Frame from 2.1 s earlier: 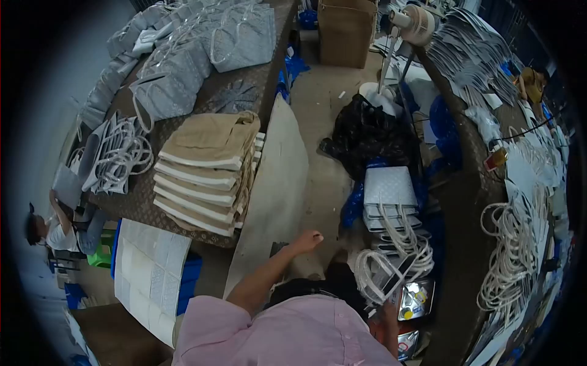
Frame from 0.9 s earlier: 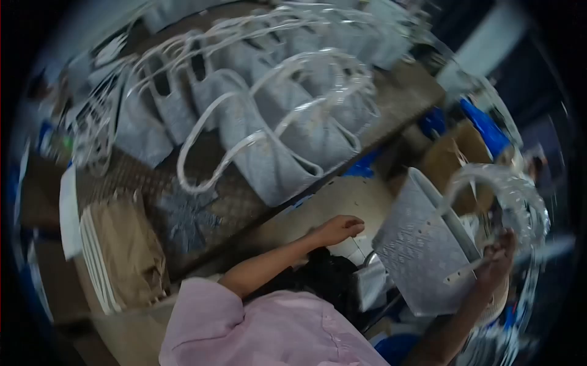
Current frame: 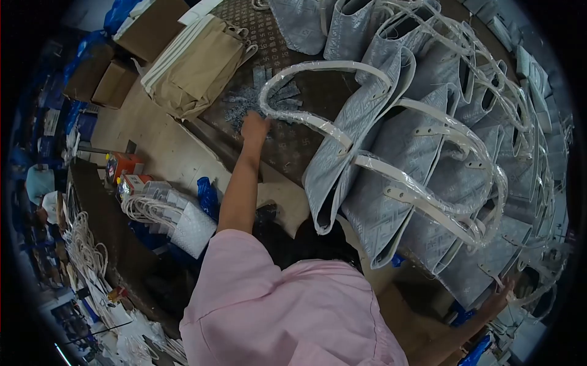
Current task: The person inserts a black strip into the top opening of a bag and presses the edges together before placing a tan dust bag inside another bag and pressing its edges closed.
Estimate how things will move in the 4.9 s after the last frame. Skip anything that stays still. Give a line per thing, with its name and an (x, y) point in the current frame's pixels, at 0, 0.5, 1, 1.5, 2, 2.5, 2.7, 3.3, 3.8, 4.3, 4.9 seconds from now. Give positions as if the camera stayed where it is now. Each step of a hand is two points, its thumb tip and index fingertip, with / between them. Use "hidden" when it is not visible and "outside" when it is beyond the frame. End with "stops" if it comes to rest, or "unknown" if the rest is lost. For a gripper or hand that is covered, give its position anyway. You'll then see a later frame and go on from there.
silver tote bag with white handles: (482, 261) (484, 266) (484, 266) (484, 266) (484, 266) (484, 266) (484, 266) (484, 266) (484, 266) (484, 266) (498, 281)
black strip with speckled backing: hidden hidden hidden (252, 93) (228, 83) (238, 103) (363, 164) (467, 313) (522, 302) (497, 264) (539, 294)
black strip with speckled backing: hidden hidden hidden hidden hidden hidden hidden (483, 356) (545, 290) (517, 333) (467, 256)
left hand: (269, 117)/(254, 114) (268, 116)/(259, 115) (253, 112)/(257, 113) (241, 105)/(245, 101) (241, 88)/(245, 90) (221, 85)/(224, 83) (263, 190)/(282, 180) (437, 337)/(446, 335) (499, 284)/(500, 277) (478, 317)/(480, 303) (443, 250)/(434, 252)
right hand: (506, 284)/(512, 278) (451, 301)/(450, 293) (251, 163)/(257, 163) (259, 114)/(259, 122) (224, 97)/(221, 109) (228, 211)/(230, 213) (313, 303)/(311, 297) (424, 350)/(446, 332) (510, 300)/(510, 299) (507, 281)/(517, 272) (528, 295)/(525, 291)

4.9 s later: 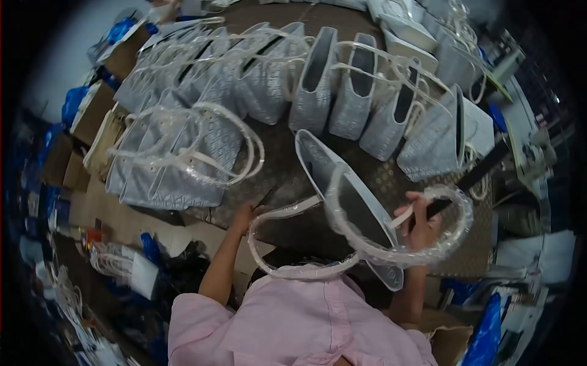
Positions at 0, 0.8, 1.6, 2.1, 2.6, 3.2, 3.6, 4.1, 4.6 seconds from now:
silver tote bag with white handles: (353, 210) (368, 197) (367, 185) (371, 192) (361, 208) (368, 211) (371, 211) (367, 211) (366, 209)
black strip with speckled backing: (468, 179) (458, 187) (393, 190) (385, 177) (369, 194) (386, 191) (393, 192) (382, 196) (386, 190)
left hand: (264, 209)/(258, 216) (258, 208)/(252, 193) (255, 201)/(251, 201) (359, 154)/(365, 146) (343, 175)/(352, 167) (355, 165)/(361, 162) (355, 163)/(363, 157) (349, 165)/(365, 151) (352, 159)/(378, 137)
right hand: (423, 195)/(411, 194) (442, 185)/(442, 184) (409, 202)/(407, 203) (406, 206)/(407, 205) (394, 219)/(395, 217) (412, 226)/(416, 209) (428, 227)/(432, 218) (416, 223)/(423, 212) (415, 216)/(424, 212)

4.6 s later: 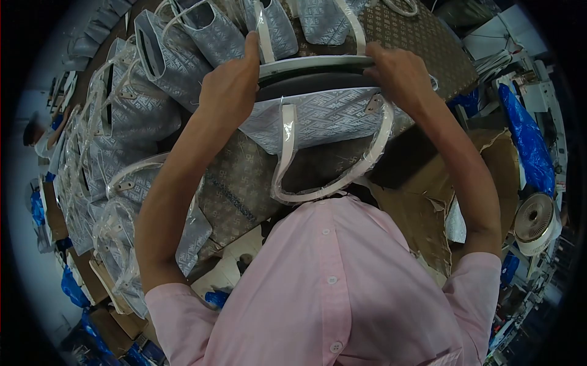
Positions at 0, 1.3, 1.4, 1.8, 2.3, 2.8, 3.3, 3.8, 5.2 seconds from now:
silver tote bag with white handles: (316, 108) (318, 105) (318, 104) (315, 99) (312, 102) (312, 104) (320, 103) (319, 104) (291, 112)
black strip with speckled backing: (314, 73) (309, 65) (310, 64) (302, 66) (302, 66) (302, 66) (339, 57) (326, 70) (289, 78)
left hand: (249, 81)/(248, 36) (250, 75)/(237, 60) (239, 77)/(227, 63) (183, 167)/(179, 162) (194, 164)/(190, 158) (178, 127)/(173, 121) (336, 53)/(329, 45) (351, 53)/(343, 59) (242, 205)/(231, 208)
right hand: (370, 70)/(376, 58) (375, 56)/(378, 51) (387, 56)/(389, 52) (453, 94)/(451, 92) (388, 70)/(380, 60) (386, 69)/(378, 60) (385, 63)/(378, 54) (394, 71)/(385, 62) (380, 63)/(363, 60)

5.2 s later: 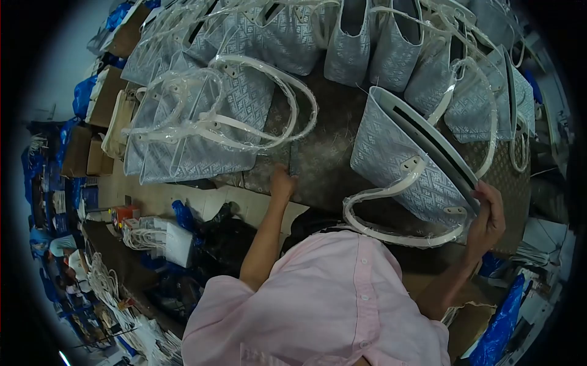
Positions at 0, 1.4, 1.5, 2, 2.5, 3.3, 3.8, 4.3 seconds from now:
silver tote bag with white handles: (413, 165) (415, 183) (413, 182) (409, 179) (412, 188) (423, 174) (415, 192) (412, 190)
black strip with speckled backing: (293, 154) (433, 181) (430, 178) (426, 186) (431, 189) hidden hidden hidden
left hand: (294, 176)/(283, 170) (409, 153)/(401, 158) (409, 152)/(401, 158) (405, 157)/(403, 163) (397, 159)/(398, 167) (426, 198)/(433, 189) (369, 172)/(371, 170) (385, 157)/(408, 149)
right hand: (486, 197)/(482, 186) (460, 206)/(454, 202) (461, 203)/(454, 199) (460, 220)/(452, 215) (462, 218)/(455, 211) (452, 218)/(456, 200) (446, 250)/(454, 248) (460, 218)/(458, 194)

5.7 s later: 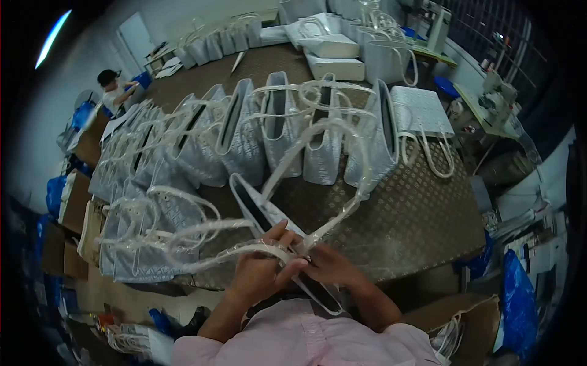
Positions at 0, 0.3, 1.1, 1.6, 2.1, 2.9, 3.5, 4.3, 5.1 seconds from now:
silver tote bag with white handles: (284, 240) (291, 244) (405, 242) (401, 223) (400, 224) hidden hidden hidden hidden
left hand: (297, 264)/(288, 232) (328, 258)/(330, 219) (316, 268)/(318, 259) (307, 274)/(305, 264) (293, 287)/(288, 284) (166, 298)/(167, 298) (115, 254)/(113, 254) (114, 246)/(114, 246) (117, 245)/(115, 243)
right hand: (292, 259)/(282, 241) (297, 278)/(293, 266) (441, 249)/(434, 247) (441, 225)/(438, 212) (389, 211)/(389, 202) (116, 226)/(124, 210) (86, 230)/(93, 219) (100, 249)/(101, 241) (118, 247)/(118, 241)

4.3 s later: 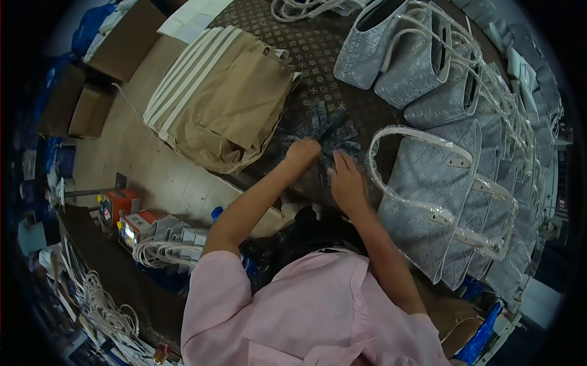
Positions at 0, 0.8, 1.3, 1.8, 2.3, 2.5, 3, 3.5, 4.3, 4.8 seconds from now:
silver tote bag with white handles: (491, 238) (491, 238) (491, 238) (491, 238) (491, 238) (491, 238) (491, 238) (491, 238) (496, 257) (512, 260)
black strip with speckled backing: (330, 128) (332, 123) (332, 125) (312, 108) (327, 139) (374, 156) (523, 248) (541, 250) (548, 250) (499, 311)
black strip with speckled backing: hidden hidden hidden hidden hidden (391, 251) (511, 306) (494, 272) (520, 246) (551, 237)
left hand: (311, 153)/(309, 152) (317, 153)/(314, 149) (315, 146)/(312, 142) (299, 127)/(294, 116) (333, 167)/(331, 162) (385, 182)/(377, 173) (504, 252)/(507, 230) (513, 277)/(510, 271) (530, 268)/(530, 266) (498, 306)/(504, 303)
right hand: (329, 176)/(335, 157) (325, 162)/(326, 148) (327, 163)/(329, 149) (335, 143)/(341, 138) (344, 194)/(341, 181) (415, 229)/(422, 219) (495, 306)/(497, 304) (495, 262)/(494, 252) (509, 259)/(514, 248) (534, 247)/(534, 243)

